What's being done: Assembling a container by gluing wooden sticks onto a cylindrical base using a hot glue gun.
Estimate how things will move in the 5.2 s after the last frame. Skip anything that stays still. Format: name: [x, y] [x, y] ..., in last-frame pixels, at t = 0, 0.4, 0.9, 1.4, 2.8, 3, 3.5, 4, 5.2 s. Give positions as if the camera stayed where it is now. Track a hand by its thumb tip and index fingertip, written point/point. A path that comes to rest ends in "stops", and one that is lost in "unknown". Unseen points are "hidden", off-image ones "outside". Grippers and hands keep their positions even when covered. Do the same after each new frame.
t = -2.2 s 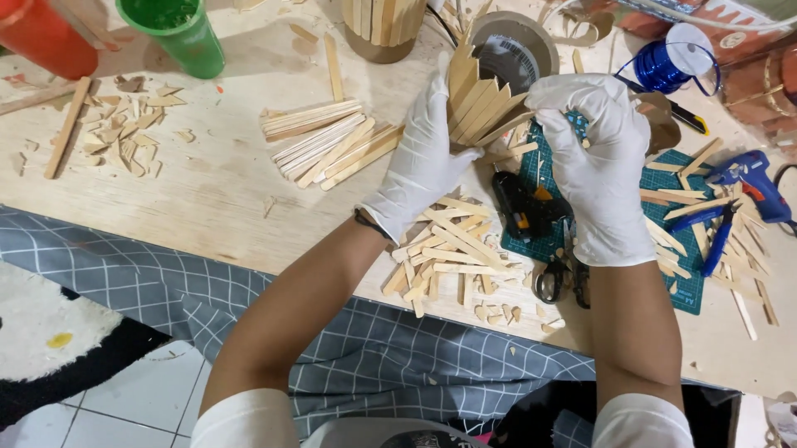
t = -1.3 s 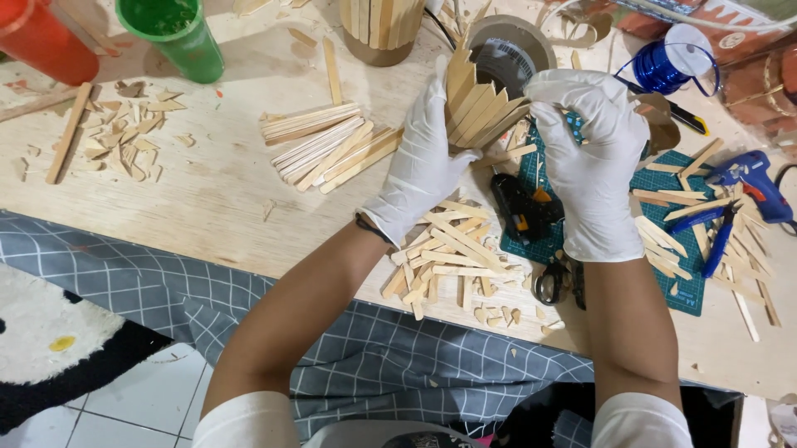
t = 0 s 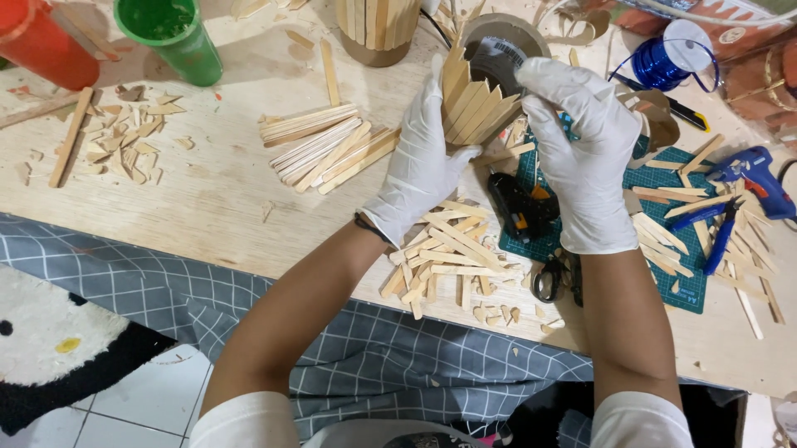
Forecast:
black hot glue gun: [519, 207] [519, 207] [519, 207] [526, 209] [549, 252] [550, 253] [568, 231] [568, 213] [553, 205]
pointed wooden stick: hidden hidden hidden hidden [501, 210] [501, 210] [492, 216] [475, 215] [546, 255]
left hand: [480, 151]/[436, 64] [475, 151]/[431, 65] [428, 156]/[430, 132] [419, 199]/[409, 205] [471, 253]/[460, 237] [473, 255]/[462, 236] [465, 263]/[463, 245] [447, 260]/[447, 244] [494, 274]/[500, 284]
right hand: [525, 97]/[529, 76] [492, 121]/[520, 60] [585, 145]/[586, 99] [559, 222]/[525, 180] [549, 277]/[544, 246] [558, 273]/[546, 245] [579, 248]/[566, 235] [568, 217]/[576, 216] [595, 235]/[592, 228]

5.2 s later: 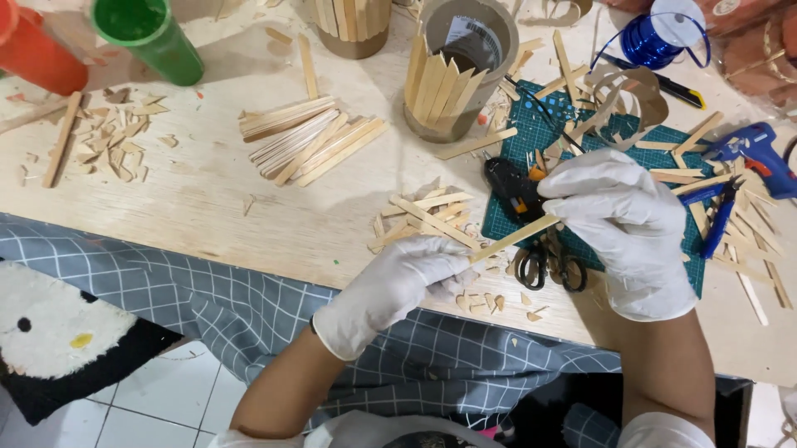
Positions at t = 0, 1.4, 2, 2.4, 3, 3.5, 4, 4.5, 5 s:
pointed wooden stick: [513, 238] [472, 101] [470, 100] [468, 100] [464, 96] [466, 96] [451, 100] [443, 95] [443, 95]
left hand: [465, 260]/[472, 269] [453, 138]/[402, 31] [456, 132]/[403, 29] [458, 131]/[403, 27] [458, 131]/[403, 27] [458, 132]/[405, 27] [472, 132]/[417, 30] [432, 119]/[389, 22] [408, 207]/[428, 186]
right hand: [557, 215]/[553, 208] [496, 77]/[491, 77] [498, 67]/[489, 71] [495, 63]/[489, 69] [497, 63]/[500, 59] [475, 93]/[486, 59] [463, 107]/[476, 73] [505, 103]/[512, 40] [547, 161]/[531, 142]

